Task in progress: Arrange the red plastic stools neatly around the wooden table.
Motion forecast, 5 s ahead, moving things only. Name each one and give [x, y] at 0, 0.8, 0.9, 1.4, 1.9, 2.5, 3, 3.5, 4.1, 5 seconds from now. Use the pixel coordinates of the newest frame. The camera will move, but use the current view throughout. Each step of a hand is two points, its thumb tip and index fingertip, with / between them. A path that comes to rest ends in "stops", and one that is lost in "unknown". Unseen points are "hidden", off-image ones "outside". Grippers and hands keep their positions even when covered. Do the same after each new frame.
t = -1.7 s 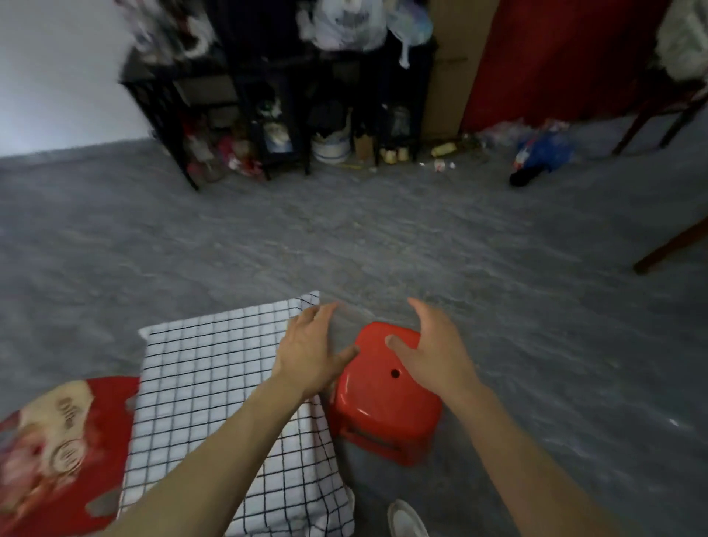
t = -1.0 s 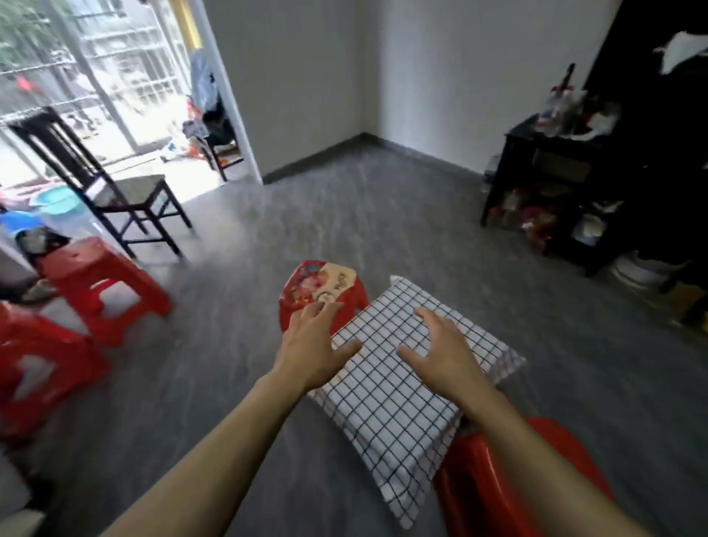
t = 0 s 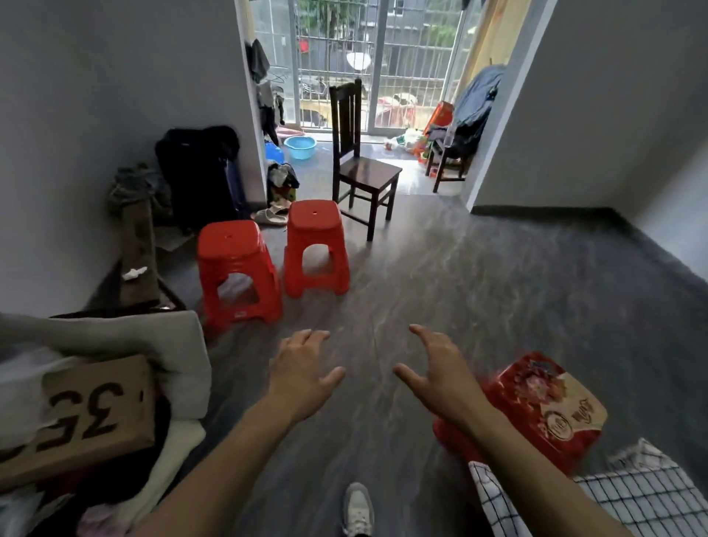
plain red plastic stool: [315, 241] [315, 241] [315, 241] [315, 241] [315, 241] [315, 241] [319, 244] [324, 237] [330, 193] [339, 215]
left hand: [344, 369]/[327, 333] [324, 204]/[313, 190] [325, 189]/[316, 177] [332, 167]/[323, 161] [321, 157]/[312, 155] [310, 191]/[303, 191] [312, 214]/[297, 204] [315, 206]/[299, 197] [332, 160]/[308, 154] [369, 172]/[352, 178]
right hand: [394, 366]/[411, 325] [348, 194]/[356, 177] [346, 185]/[355, 168] [351, 162]/[358, 153] [336, 148]/[339, 141] [325, 190]/[329, 185] [325, 214]/[329, 200] [327, 204]/[331, 192] [340, 151]/[332, 137] [367, 151]/[328, 144]

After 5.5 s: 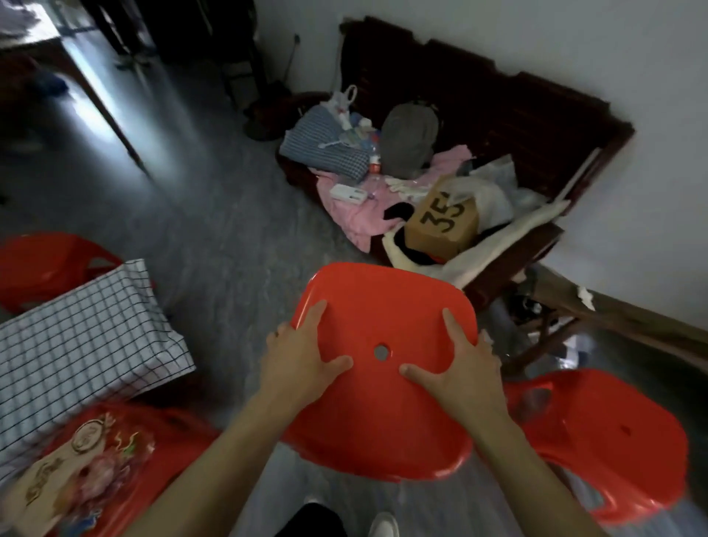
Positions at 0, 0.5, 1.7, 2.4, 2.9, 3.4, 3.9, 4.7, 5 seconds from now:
plain red plastic stool: [382, 365] [302, 270] [203, 213] [202, 261] [203, 271] [201, 269] [207, 275] stops
left hand: [352, 356]/[321, 294] [268, 259]/[234, 223] [180, 206]/[151, 200] [185, 259]/[162, 250] [186, 269]/[165, 256] [182, 263]/[164, 258] [155, 205]/[130, 208] [200, 173]/[193, 177] [255, 170]/[262, 175]
right hand: [400, 365]/[449, 306] [303, 253]/[338, 205] [205, 196]/[210, 170] [203, 248]/[209, 226] [205, 260]/[214, 238] [209, 257]/[215, 237] [183, 197]/[188, 186] [219, 168]/[248, 164] [278, 187]/[306, 173]

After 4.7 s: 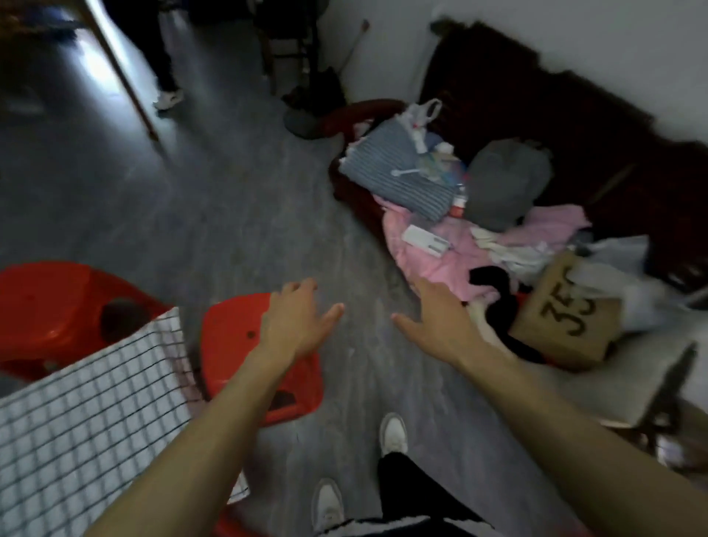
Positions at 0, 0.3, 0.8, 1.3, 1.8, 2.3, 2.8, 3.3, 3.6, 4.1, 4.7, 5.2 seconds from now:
left hand: [344, 305]/[317, 291] [484, 364]/[448, 326] outside outside outside outside outside outside outside outside outside unknown
right hand: [389, 315]/[407, 285] [502, 381]/[533, 347] outside outside outside outside outside outside outside outside outside unknown

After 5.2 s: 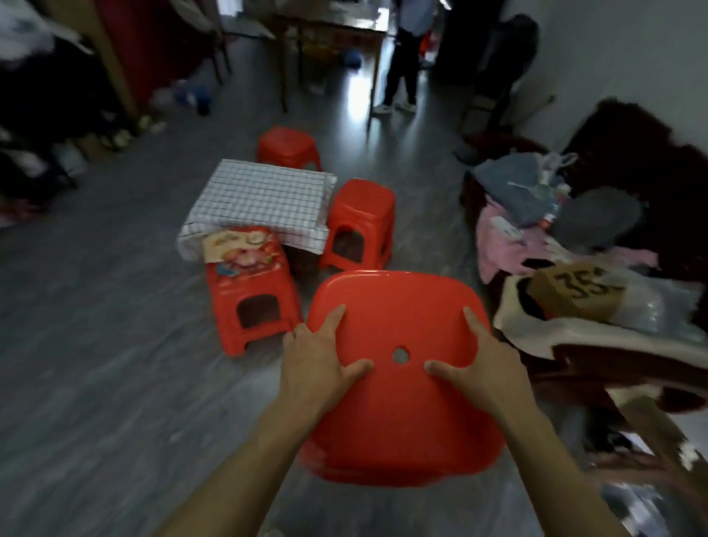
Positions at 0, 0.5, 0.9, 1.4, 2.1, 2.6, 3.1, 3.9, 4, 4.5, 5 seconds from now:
plain red plastic stool: [400, 371] [236, 322] [127, 285] [22, 249] outside [32, 126] [71, 97] [142, 146] [150, 157] [172, 184] [175, 189]
left hand: [373, 359]/[339, 301] [180, 291]/[131, 265] [55, 246]/outside outside outside outside [1, 51]/outside [109, 107]/[111, 97] [118, 121]/[122, 111] [146, 154]/[148, 142] [152, 159]/[154, 147]
right hand: [422, 365]/[468, 307] [228, 282]/[257, 232] [98, 222]/[123, 175] outside outside outside/[25, 50] [19, 41]/[64, 36] [123, 108]/[152, 99] [133, 123]/[159, 113] [159, 155]/[182, 147] [166, 160]/[187, 151]

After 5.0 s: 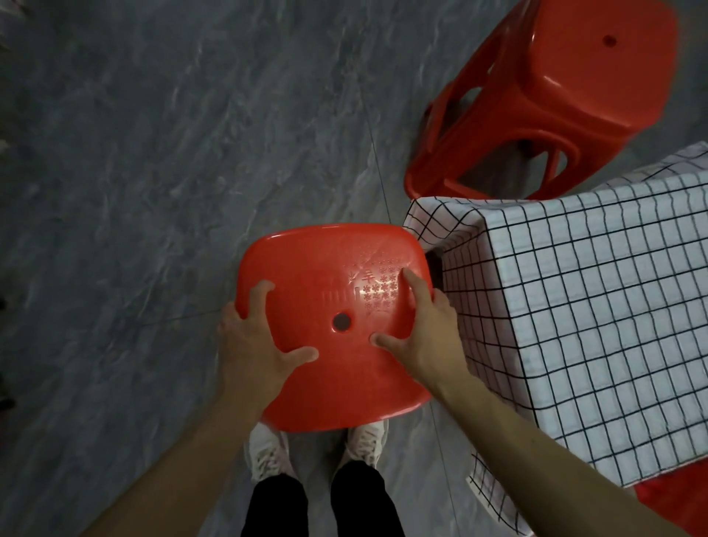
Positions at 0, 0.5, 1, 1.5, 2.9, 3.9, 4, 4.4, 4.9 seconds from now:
plain red plastic stool: [341, 324] [342, 322] [342, 339] [341, 326] [273, 373] [253, 370] [250, 376] [245, 381] [242, 387]
left hand: [318, 353]/[273, 284] [318, 362]/[279, 291] [301, 372]/[288, 296] [310, 390]/[281, 310] [218, 483]/[164, 410] [176, 497]/[122, 422] [176, 508]/[114, 435] [174, 515]/[107, 453] outside
right hand: [369, 338]/[408, 265] [368, 346]/[416, 280] [382, 388]/[441, 329] [384, 398]/[446, 325] [276, 487]/[316, 388] [243, 493]/[293, 400] [241, 496]/[288, 402] [240, 508]/[288, 413] outside

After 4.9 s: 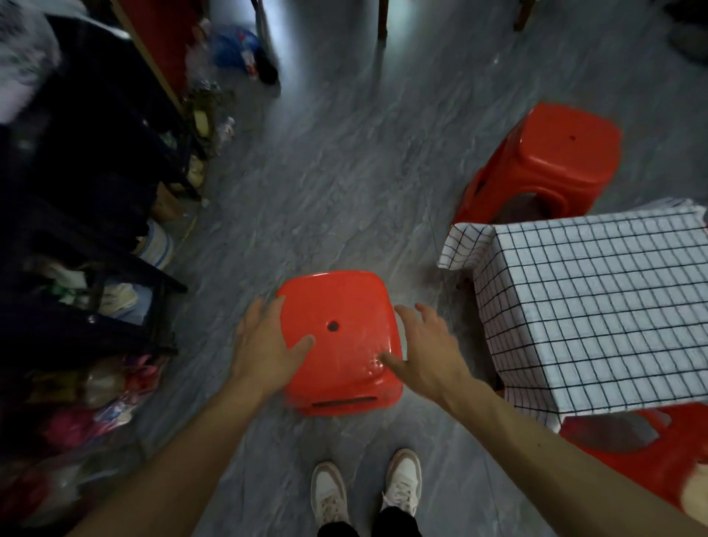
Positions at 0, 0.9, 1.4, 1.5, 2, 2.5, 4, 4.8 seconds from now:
red stool with floral seat: [653, 454] [653, 454] [653, 454] [653, 454] [653, 454] [653, 454] [662, 487] [671, 510]
left hand: [313, 338]/[279, 299] outside unknown
right hand: [378, 352]/[399, 304] outside unknown

